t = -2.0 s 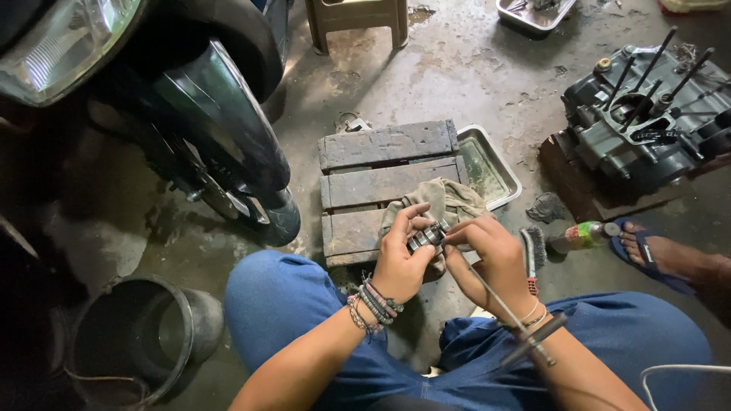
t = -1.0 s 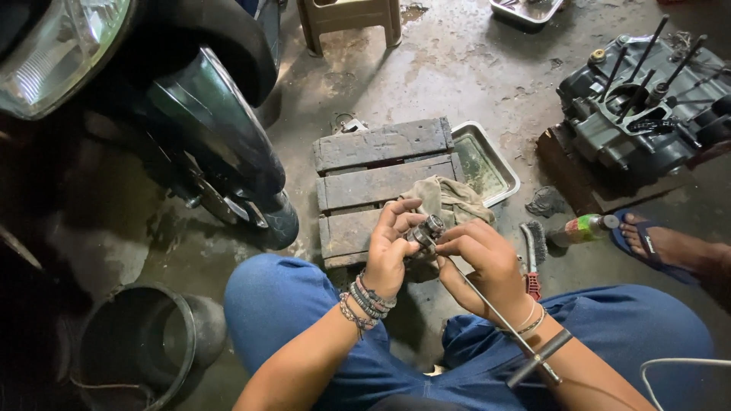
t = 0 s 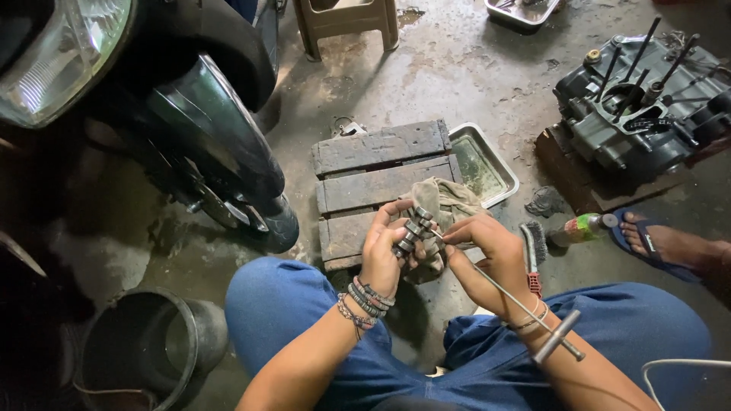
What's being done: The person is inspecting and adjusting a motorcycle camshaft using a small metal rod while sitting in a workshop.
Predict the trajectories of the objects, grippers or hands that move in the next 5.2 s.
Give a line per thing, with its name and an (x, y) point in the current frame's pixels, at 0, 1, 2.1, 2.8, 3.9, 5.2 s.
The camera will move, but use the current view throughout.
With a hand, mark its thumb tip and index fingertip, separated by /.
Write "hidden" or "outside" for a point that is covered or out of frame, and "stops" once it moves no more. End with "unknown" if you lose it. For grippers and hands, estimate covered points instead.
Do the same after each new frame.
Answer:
metal camshaft: (412, 233) (425, 233) (423, 236) (421, 233) (421, 234) (431, 240)
T-handle metal rod: (507, 296) (489, 302) (490, 293) (493, 297) (501, 296) (490, 296)
left hand: (400, 230)/(406, 204) (419, 240)/(416, 205) (423, 248)/(414, 201) (422, 246)/(412, 199) (422, 241)/(413, 203) (426, 237)/(425, 213)

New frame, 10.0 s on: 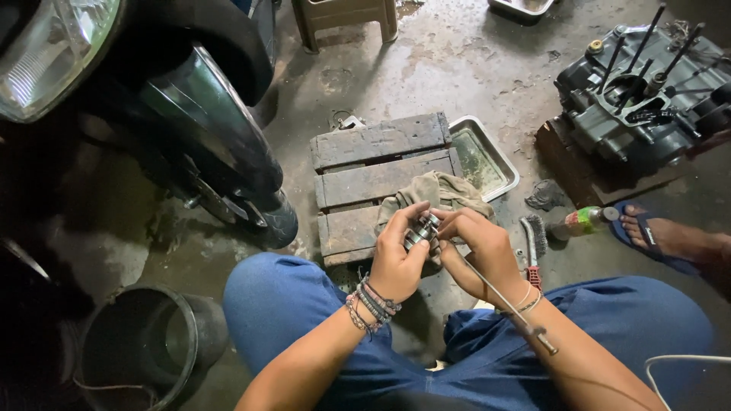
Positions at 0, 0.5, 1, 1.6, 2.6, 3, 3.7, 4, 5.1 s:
metal camshaft: (420, 231) (419, 230) (423, 230) (422, 230) (425, 236) (425, 239) (424, 233) (422, 232) (406, 227)
T-handle metal rod: (496, 293) (497, 287) (501, 284) (505, 280) (507, 279) (511, 273) (504, 278) (505, 282) (480, 228)
left hand: (424, 244)/(430, 203) (412, 233)/(414, 202) (424, 243)/(430, 205) (423, 242)/(431, 203) (415, 238)/(420, 208) (414, 239)/(421, 209) (419, 244)/(426, 208) (424, 245)/(428, 203) (393, 221)/(392, 201)
right hand: (445, 239)/(440, 243) (440, 236)/(438, 239) (449, 237)/(444, 241) (449, 240)/(445, 243) (452, 236)/(446, 237) (450, 239)/(447, 240) (444, 239)/(444, 242) (446, 237)/(442, 241) (467, 197)/(454, 199)

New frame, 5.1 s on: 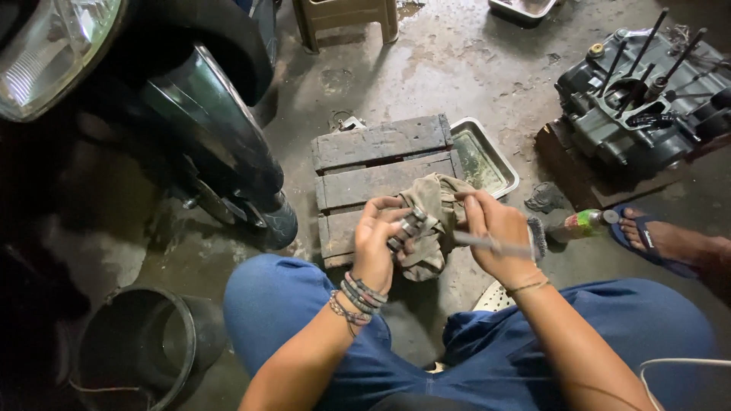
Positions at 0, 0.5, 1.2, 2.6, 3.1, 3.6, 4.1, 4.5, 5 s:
metal camshaft: (407, 229) (369, 212) (402, 221) (450, 235) stops
T-handle metal rod: (482, 231) (432, 202) stops
left hand: (394, 223)/(393, 203) (357, 207)/(354, 191) (389, 216)/(383, 195) (438, 237)/(438, 238) (434, 240)/(431, 239) (430, 241)/(431, 237) (428, 240)/(430, 236) (434, 236)/(429, 236) (433, 235)/(431, 237)
right hand: (468, 199)/(455, 201) (458, 204)/(468, 199) (423, 229)/(419, 210) (446, 252)/(446, 234) (443, 255)/(446, 237) (443, 257)/(448, 231) (442, 255)/(452, 229) (443, 251)/(449, 229) (444, 250)/(449, 228)

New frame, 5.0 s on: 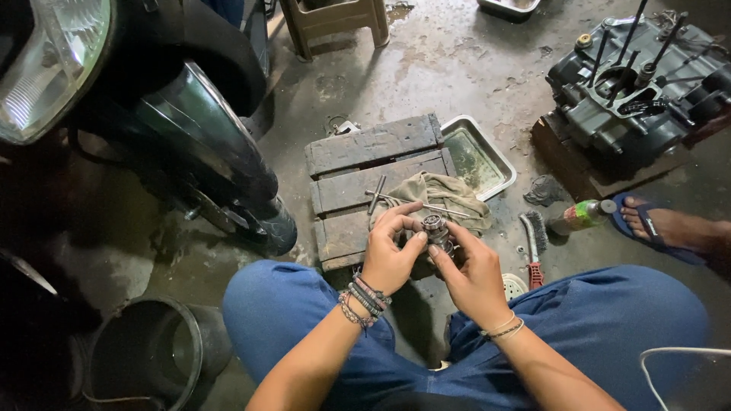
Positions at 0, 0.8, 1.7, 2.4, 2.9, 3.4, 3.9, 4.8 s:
metal camshaft: (437, 233) (443, 237) (441, 242) (450, 254) (429, 241) (432, 238) (424, 233) (434, 236)
left hand: (423, 235)/(421, 237) (428, 232)/(421, 235) (433, 234)/(421, 230) (428, 229)/(438, 222) (406, 217)/(409, 224) (427, 228)/(432, 227) (413, 220)/(421, 220) (405, 222)/(427, 218)
right hand: (437, 249)/(441, 227) (437, 248)/(445, 233) (434, 250)/(439, 231) (433, 260)/(439, 241) (429, 254)/(437, 226) (439, 249)/(443, 225) (464, 233)/(439, 224) (445, 243)/(440, 219)

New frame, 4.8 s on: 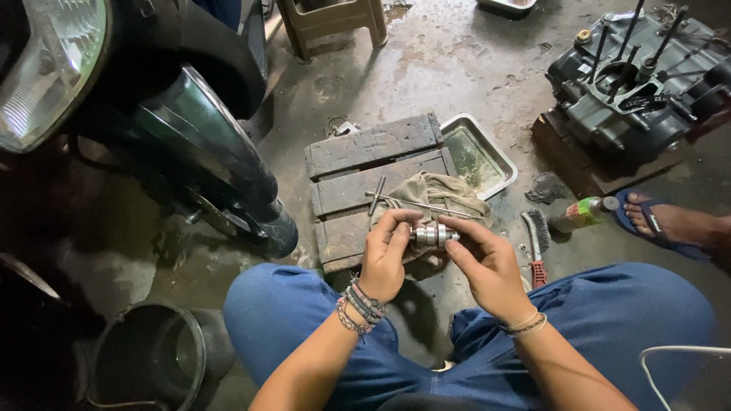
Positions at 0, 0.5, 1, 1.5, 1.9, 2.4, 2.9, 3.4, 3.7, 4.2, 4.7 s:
metal camshaft: (432, 235) (437, 249) (422, 246) (425, 245) (414, 231) (434, 241) (439, 233) (441, 245) (432, 244) (421, 231) (425, 236)
left hand: (403, 222)/(424, 218) (424, 232)/(431, 245) (396, 220)/(407, 221) (378, 216)/(390, 214) (385, 215)/(399, 213) (427, 234)/(435, 216) (433, 239)/(418, 225) (425, 227)/(433, 232) (431, 235)/(433, 235) (423, 224)/(421, 224) (430, 234)/(426, 229)
right hand: (443, 243)/(438, 219) (451, 235)/(443, 228) (448, 239)/(431, 222) (437, 253)/(431, 237) (424, 254)/(429, 242) (435, 244)/(437, 235) (431, 249)/(432, 226) (437, 260)/(437, 224) (431, 260)/(435, 232) (455, 234)/(451, 261) (453, 235)/(447, 246)

